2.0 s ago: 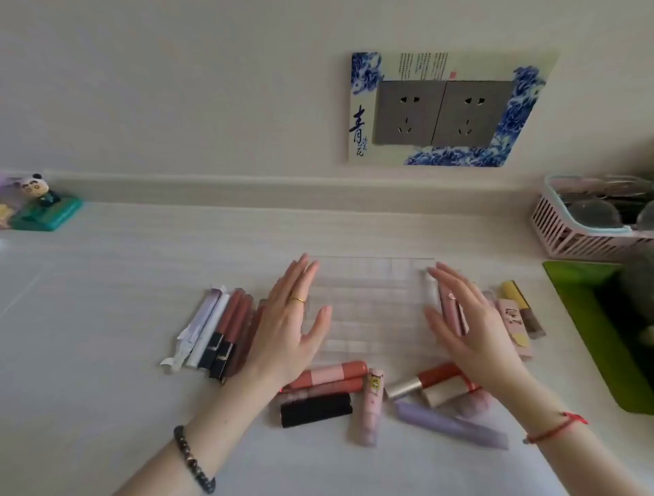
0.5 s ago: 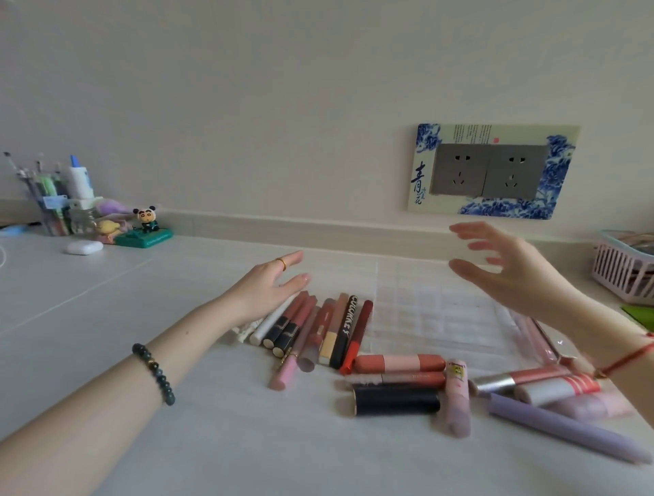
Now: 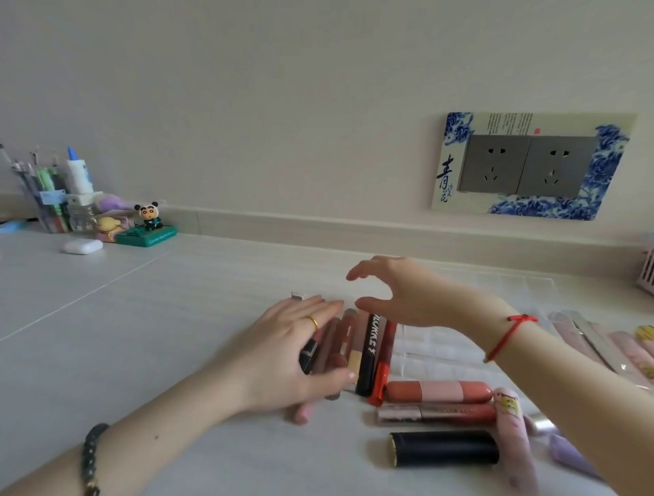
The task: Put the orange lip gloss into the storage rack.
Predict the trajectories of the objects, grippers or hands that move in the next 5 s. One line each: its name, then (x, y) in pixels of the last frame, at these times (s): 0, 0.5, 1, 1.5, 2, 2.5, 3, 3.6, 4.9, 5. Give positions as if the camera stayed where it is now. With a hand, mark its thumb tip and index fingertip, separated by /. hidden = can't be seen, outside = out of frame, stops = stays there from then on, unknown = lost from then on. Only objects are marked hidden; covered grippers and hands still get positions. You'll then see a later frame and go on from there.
orange lip gloss: (358, 345) (357, 347) (371, 310) (412, 188) (521, 188) (563, 244) (556, 263) stops
left hand: (358, 376)/(353, 292) (367, 390)/(362, 308) (380, 373)/(371, 295) (370, 169)/(375, 147) (517, 178)/(521, 156) (570, 242)/(577, 228) (560, 264)/(563, 249) (564, 262)/(565, 250) (435, 224)/(418, 189) (382, 256)/(371, 213)
right hand: (354, 295)/(342, 270) (358, 298)/(370, 302) (371, 245)/(379, 242) (447, 216)/(445, 203) (506, 233)/(501, 215) (571, 236)/(564, 213) (558, 229)/(559, 206) (561, 232)/(564, 204) (539, 210)/(527, 149) (468, 242)/(455, 186)

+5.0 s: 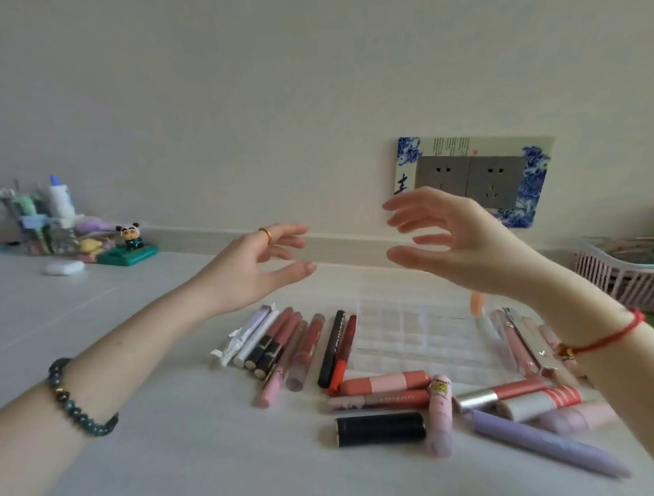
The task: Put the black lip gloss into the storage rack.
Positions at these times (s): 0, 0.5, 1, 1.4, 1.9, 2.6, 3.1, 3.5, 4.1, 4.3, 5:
black Colorkey lip gloss: (332, 349) (332, 349) (328, 351) (327, 339) (346, 254) (429, 230) (458, 226) (458, 242) (454, 264) stops
left hand: (321, 265)/(317, 229) (323, 381)/(312, 304) (332, 386)/(322, 312) (333, 381)/(324, 309) (334, 243)/(346, 228) (435, 242)/(441, 231) (460, 236)/(467, 221) (463, 251)/(462, 245) (461, 271)/(458, 267) (461, 272)/(458, 267) (441, 261)/(432, 243)
right hand: (387, 251)/(379, 206) (324, 309)/(318, 286) (319, 309)/(323, 297) (321, 299)/(318, 297) (348, 267)/(343, 260) (462, 217)/(456, 201) (466, 194)/(454, 173) (461, 211)/(451, 196) (454, 231)/(445, 218) (454, 232)/(445, 218) (486, 191)/(477, 179)

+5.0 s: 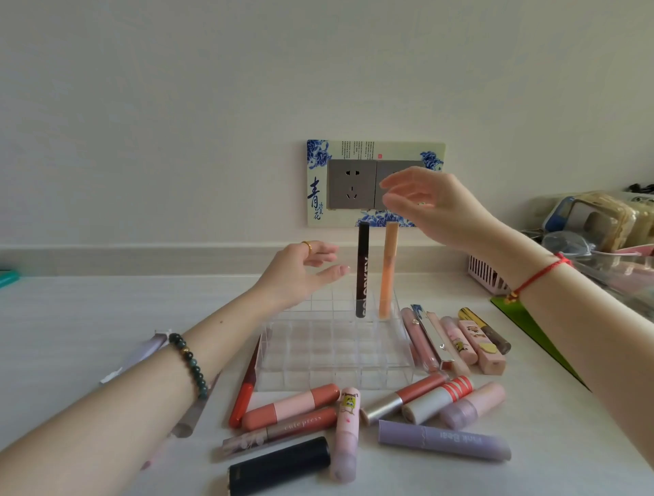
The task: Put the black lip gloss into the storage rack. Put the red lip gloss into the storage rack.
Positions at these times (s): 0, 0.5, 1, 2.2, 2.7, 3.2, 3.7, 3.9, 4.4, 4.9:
red Colorkey lip gloss: (246, 387) (246, 387) (246, 387) (244, 402) (233, 336) (302, 223) (335, 218) (338, 233) (342, 260) (342, 270)
left hand: (349, 267)/(341, 248) (269, 298)/(267, 276) (271, 300)/(272, 281) (256, 323)/(272, 316) (241, 319)/(252, 323) (298, 241)/(304, 238) (343, 242)/(338, 233) (345, 255)/(341, 245) (349, 275)/(345, 268) (350, 286)/(349, 274)
right hand: (382, 195)/(375, 183) (390, 310)/(392, 278) (388, 311)/(389, 285) (247, 379)/(214, 392) (225, 343)/(220, 332) (302, 196)/(301, 188) (332, 177)/(325, 162) (336, 193)/(329, 184) (339, 223)/(331, 214) (339, 236)/(329, 227)

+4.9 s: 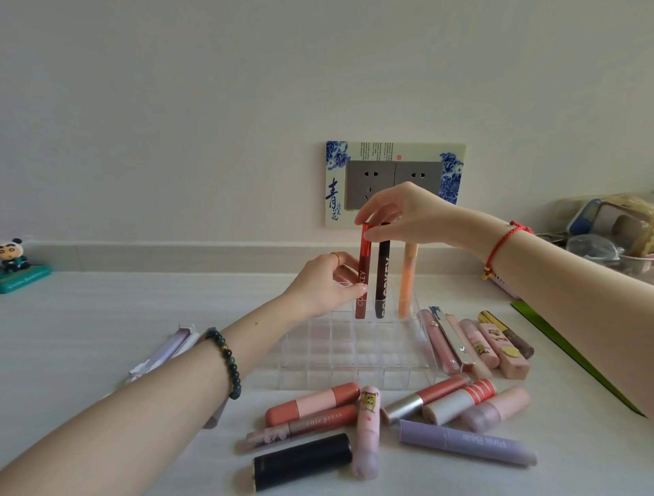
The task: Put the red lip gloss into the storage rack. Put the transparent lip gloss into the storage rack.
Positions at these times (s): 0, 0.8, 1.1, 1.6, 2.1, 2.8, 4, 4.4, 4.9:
transparent lip gloss with angel cap: (157, 354) (157, 354) (157, 354) (157, 354) (157, 354) (152, 364) (246, 276) (308, 226) (323, 226)
left hand: (369, 286)/(369, 274) (368, 284)/(366, 268) (336, 276)/(335, 248) (218, 272)/(219, 241) (158, 334)/(161, 297) (140, 404)/(145, 365) (251, 212)/(242, 216) (300, 241)/(297, 224) (326, 255)/(333, 255)
right hand: (360, 236)/(350, 227) (357, 226)/(351, 210) (356, 188)/(352, 166) (254, 226)/(251, 198) (196, 319)/(194, 290) (174, 355)/(170, 331) (233, 277)/(240, 261) (296, 235)/(302, 222) (318, 181)/(308, 168)

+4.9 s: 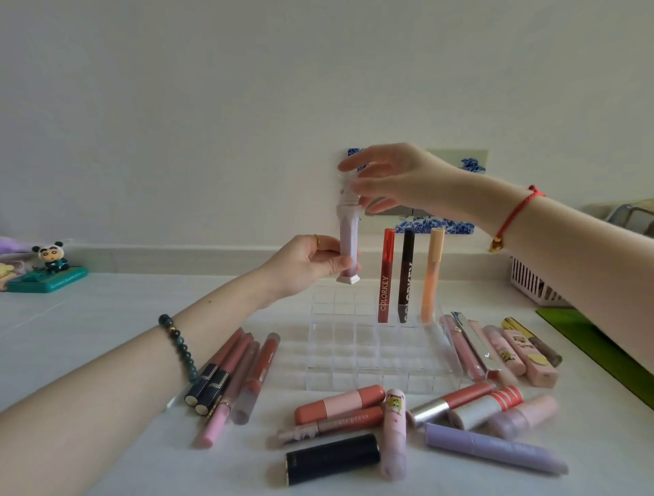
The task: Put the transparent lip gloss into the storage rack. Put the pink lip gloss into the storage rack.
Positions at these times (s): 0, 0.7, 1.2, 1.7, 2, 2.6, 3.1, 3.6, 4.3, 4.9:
transparent lip gloss with angel cap: (348, 231) (361, 249) (366, 263) (365, 275) stops
slim pale pink lip gloss: (492, 352) (492, 352) (492, 352) (492, 352) (492, 352) (492, 352) (492, 352) (492, 352) (497, 346) (513, 300)
left hand: (351, 260)/(358, 259) (370, 269)/(369, 264) (376, 283)/(371, 277) (374, 290)/(367, 284) (374, 290)/(367, 283) (370, 281)/(349, 235) (460, 347)/(464, 303) (520, 368)/(509, 304) (524, 382)/(484, 321) (520, 324)/(509, 305)
right hand: (345, 188)/(336, 176) (358, 215)/(356, 210) (364, 233)/(351, 219) (362, 248)/(348, 232) (360, 254)/(344, 234) (396, 226)/(382, 180) (484, 274)/(468, 239) (478, 317)/(466, 306) (484, 300)/(474, 307) (499, 263)/(486, 246)

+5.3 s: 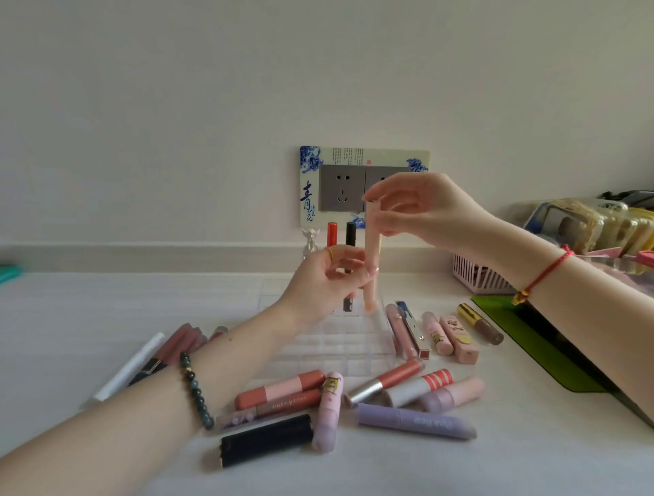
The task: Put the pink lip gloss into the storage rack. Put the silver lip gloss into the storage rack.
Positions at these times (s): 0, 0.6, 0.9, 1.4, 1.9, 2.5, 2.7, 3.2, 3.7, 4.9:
slim pale pink lip gloss: (371, 255) (275, 225) (273, 240) (286, 257) (290, 270) stops
left hand: (377, 267)/(377, 260) (287, 240)/(285, 230) (283, 250)/(277, 240) (294, 264)/(290, 260) (297, 279)/(296, 274) (294, 280)/(294, 270) (292, 278)/(291, 266) (267, 270)/(266, 254) (378, 312)/(379, 300) (434, 343)/(420, 317)
right hand: (366, 219)/(359, 200) (268, 196)/(272, 182) (268, 216)/(269, 202) (280, 234)/(274, 225) (282, 249)/(273, 239) (282, 252)/(269, 235) (284, 248)/(271, 228) (340, 225)/(331, 187) (419, 252)/(409, 224) (403, 303)/(396, 301)

